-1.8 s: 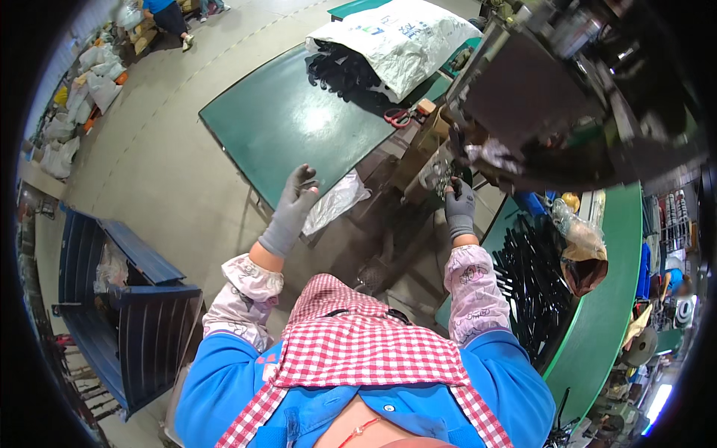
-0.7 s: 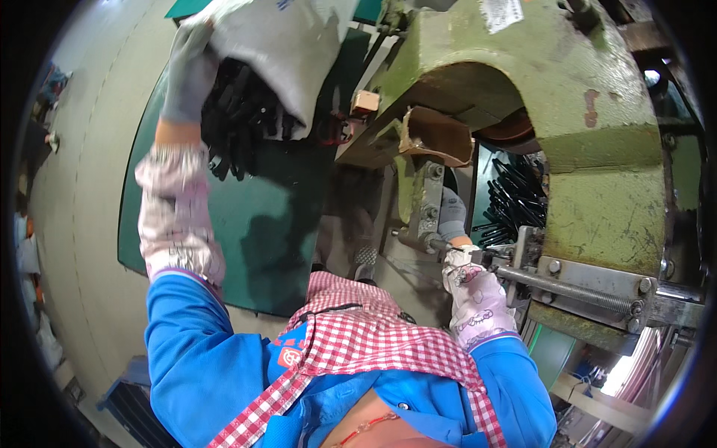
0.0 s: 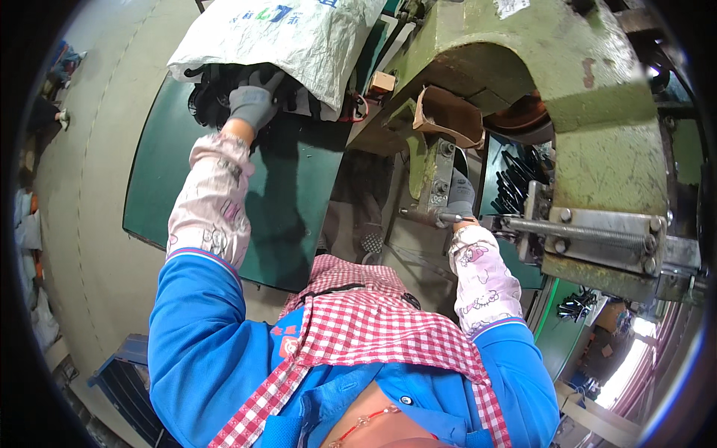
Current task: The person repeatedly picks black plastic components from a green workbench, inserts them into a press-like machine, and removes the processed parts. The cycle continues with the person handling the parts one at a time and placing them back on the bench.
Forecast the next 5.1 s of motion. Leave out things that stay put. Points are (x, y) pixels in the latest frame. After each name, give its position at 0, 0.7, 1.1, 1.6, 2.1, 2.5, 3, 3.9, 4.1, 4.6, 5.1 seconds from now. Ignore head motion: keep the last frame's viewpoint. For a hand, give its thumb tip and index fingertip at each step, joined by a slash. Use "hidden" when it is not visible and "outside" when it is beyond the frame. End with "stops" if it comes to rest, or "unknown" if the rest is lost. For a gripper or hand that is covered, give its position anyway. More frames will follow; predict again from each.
bunch of black plastic levers: (230, 95) (250, 116) stops
black plastic lever: hidden (240, 178) (249, 195) (258, 213) (336, 244) (411, 261) (413, 264) (436, 197) (435, 183) (447, 186) (154, 201)
bent black rod: hidden hidden hidden hidden (530, 259) (509, 242) (495, 276) (476, 216) (480, 270) (466, 263) (267, 230)
left hand: (275, 103)/(279, 71) (236, 192)/(230, 167) (255, 205)/(246, 203) (260, 243)/(261, 222) (373, 269)/(364, 254) (433, 281)/(441, 258) (428, 284)/(440, 260) (428, 211)/(434, 185) (424, 189)/(439, 160) (485, 288)/(480, 295) (244, 208)/(252, 211)
right hand: (440, 181)/(445, 171) (461, 192)/(457, 183) (432, 190)/(431, 174) (486, 223)/(490, 215) (515, 240)/(519, 235) (503, 254)/(509, 240) (483, 281)/(488, 264) (462, 218)/(459, 215) (454, 237)/(449, 237) (435, 163)/(439, 157) (442, 168)/(442, 155)

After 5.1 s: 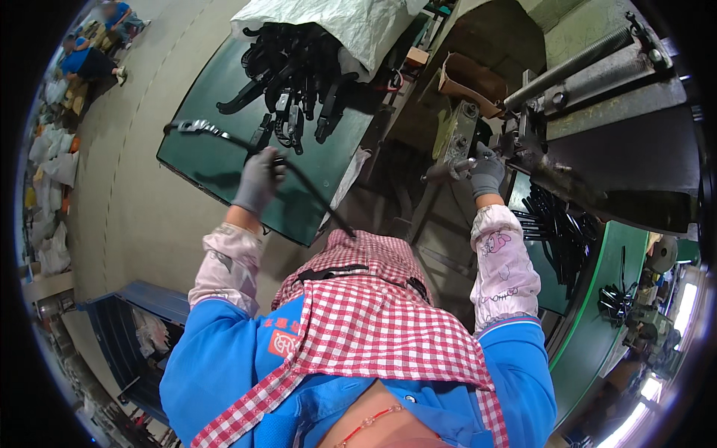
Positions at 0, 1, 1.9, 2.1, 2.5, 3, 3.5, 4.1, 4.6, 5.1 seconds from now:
black plastic lever: (193, 128) (189, 146) stops
black plastic lever: hidden (320, 132) (478, 228) (463, 219) (438, 198) (468, 147) (469, 147) (466, 118) (183, 167) (191, 151)
bent black rod: hidden hidden (556, 247) (537, 245) (485, 214) (500, 173) (500, 188) (484, 227) (270, 196) (289, 183)
left hand: (271, 147)/(278, 152) (332, 155)/(333, 131) (466, 239)/(483, 207) (447, 230)/(467, 200) (422, 204)/(432, 174) (442, 157)/(448, 133) (437, 151)/(454, 134) (499, 259)/(498, 264) (250, 171)/(256, 176) (292, 126)/(310, 109)
right hand: (473, 154)/(474, 141) (449, 141)/(445, 135) (537, 246)/(540, 226) (520, 247)/(523, 224) (472, 216)/(477, 196) (484, 179)/(494, 158) (484, 190)/(485, 178) (471, 147)/(479, 140) (476, 155)/(481, 148) (470, 148)/(476, 147)

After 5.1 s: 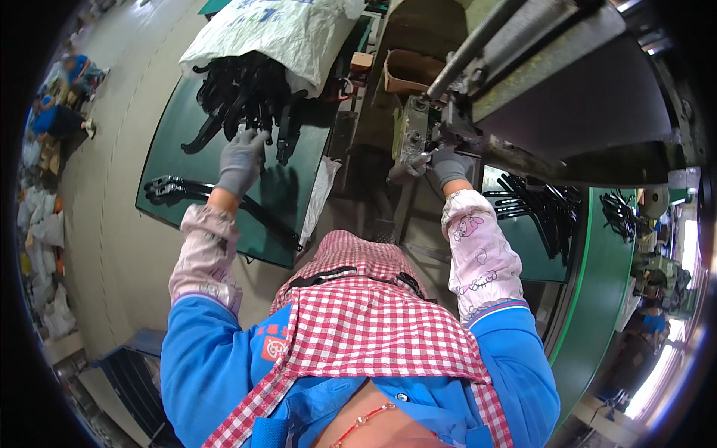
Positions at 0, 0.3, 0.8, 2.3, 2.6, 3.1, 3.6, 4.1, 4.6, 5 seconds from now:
black plastic lever: (287, 134) (288, 138) (333, 189) (410, 227) (388, 199) (422, 147) (416, 147) (415, 123) (414, 111) (174, 174)
bent black rod: hidden hidden hidden (483, 227) (440, 206) (459, 163) (455, 161) (476, 237) (469, 233) (288, 195)
left hand: (253, 154)/(266, 134) (280, 131)/(288, 122) (325, 190)/(331, 183) (399, 236)/(409, 206) (372, 208)/(381, 175) (404, 154)/(410, 130) (395, 158)/(405, 134) (399, 157)/(409, 120) (487, 261)/(489, 262) (285, 180)/(291, 173)
right hand: (432, 139)/(439, 136) (435, 135)/(438, 129) (415, 147)/(412, 125) (474, 233)/(470, 210) (433, 210)/(436, 186) (442, 170)/(444, 146) (428, 168)/(420, 163) (428, 176)/(426, 197) (434, 164)/(432, 193) (438, 136)/(447, 133)

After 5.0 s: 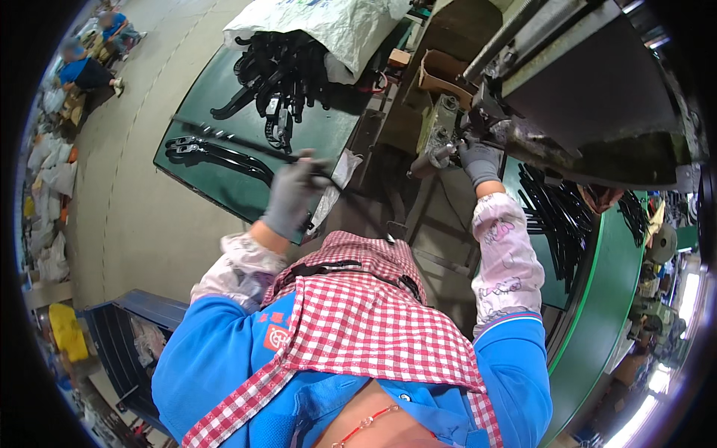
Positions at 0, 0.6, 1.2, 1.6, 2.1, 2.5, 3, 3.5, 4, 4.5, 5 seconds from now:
black plastic lever: (202, 130) (184, 164) (184, 164) (184, 164) (184, 164) (184, 164) hidden hidden hidden hidden hidden
bent black rod: (308, 170) (287, 176) (287, 176) (287, 176) (287, 176) (287, 176) hidden hidden hidden hidden hidden
black plastic lever: (280, 123) (273, 125) (318, 137) (365, 206) (415, 230) (417, 242) (414, 189) (443, 135) (439, 136) (422, 111) (434, 87)
bent black rod: hidden hidden hidden (527, 201) (523, 201) (488, 231) (450, 194) (473, 151) (467, 154) (463, 237) (472, 209)
left hand: (307, 156)/(314, 151) (264, 141)/(274, 119) (307, 131)/(314, 120) (382, 211)/(373, 194) (417, 251)/(408, 224) (424, 254)/(413, 225) (406, 197)/(399, 175) (436, 145)/(426, 120) (427, 149)/(425, 127) (437, 176)/(441, 147) (482, 251)/(480, 255)
right hand: (460, 141)/(469, 140) (464, 148)/(466, 141) (436, 142)/(443, 127) (515, 191)/(523, 180) (509, 202)/(511, 191) (471, 238)/(480, 221) (433, 204)/(448, 193) (447, 155)/(460, 133) (447, 155)/(447, 145) (460, 159)/(459, 152) (454, 144)/(457, 145)

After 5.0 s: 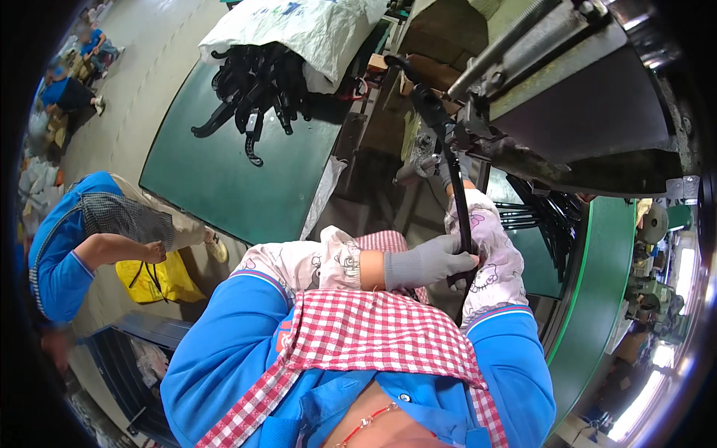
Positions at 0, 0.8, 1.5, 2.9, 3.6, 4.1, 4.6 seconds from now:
black plastic lever: (423, 101) (173, 166) stops
bent black rod: (463, 218) (253, 184) stops
black plastic lever: hidden (252, 109) (274, 152) (387, 206) (416, 144) (418, 138) (429, 119)
bent black rod: hidden hidden hidden (481, 214) (469, 164) (462, 174) (462, 225)
left hand: (474, 258)/(472, 261) (263, 96)/(251, 88) (289, 165)/(288, 156) (407, 233)/(414, 201) (409, 156)/(420, 132) (410, 151)/(413, 134) (483, 261)/(482, 264)
right hand: (442, 147)/(445, 147) (445, 162)/(447, 159) (417, 145)/(411, 139) (476, 228)/(482, 208) (462, 168)/(476, 142) (452, 175)/(458, 180) (436, 142)/(446, 139)

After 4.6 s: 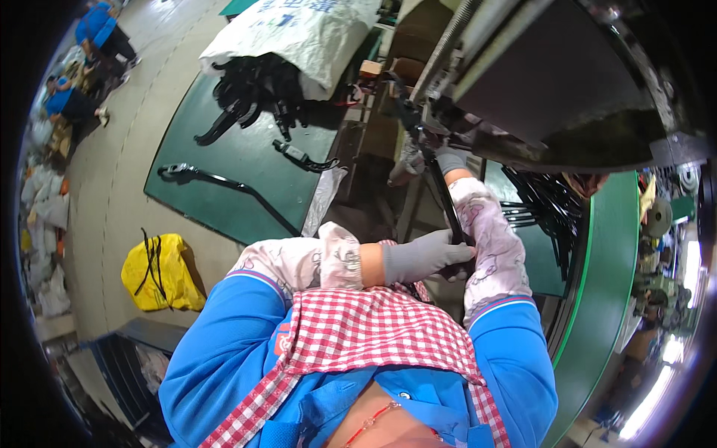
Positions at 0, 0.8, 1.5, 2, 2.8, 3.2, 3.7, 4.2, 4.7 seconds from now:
black plastic lever: (409, 115) (182, 149) (191, 137) stops
bent black rod: (453, 218) (252, 179) (252, 164) stops
black plastic lever: (303, 159) (303, 159) (289, 163) (379, 219) (440, 215) (407, 209) (391, 159) (404, 137) (405, 133)
bent black rod: hidden hidden hidden hidden (531, 207) (472, 205) (428, 179) (444, 157) (448, 164)
left hand: (476, 253)/(476, 257) (262, 178)/(254, 190) (291, 167)/(281, 150) (368, 235)/(366, 221) (420, 230)/(413, 208) (390, 221)/(404, 188) (366, 169)/(386, 143) (381, 148)/(398, 121) (381, 135)/(407, 110)
right hand: (430, 143)/(440, 139) (434, 154)/(443, 152) (417, 138)/(417, 134) (476, 158)/(476, 151) (526, 213)/(527, 197) (472, 214)/(477, 195) (419, 179)/(427, 178) (427, 161)/(433, 147) (425, 165)/(434, 166)

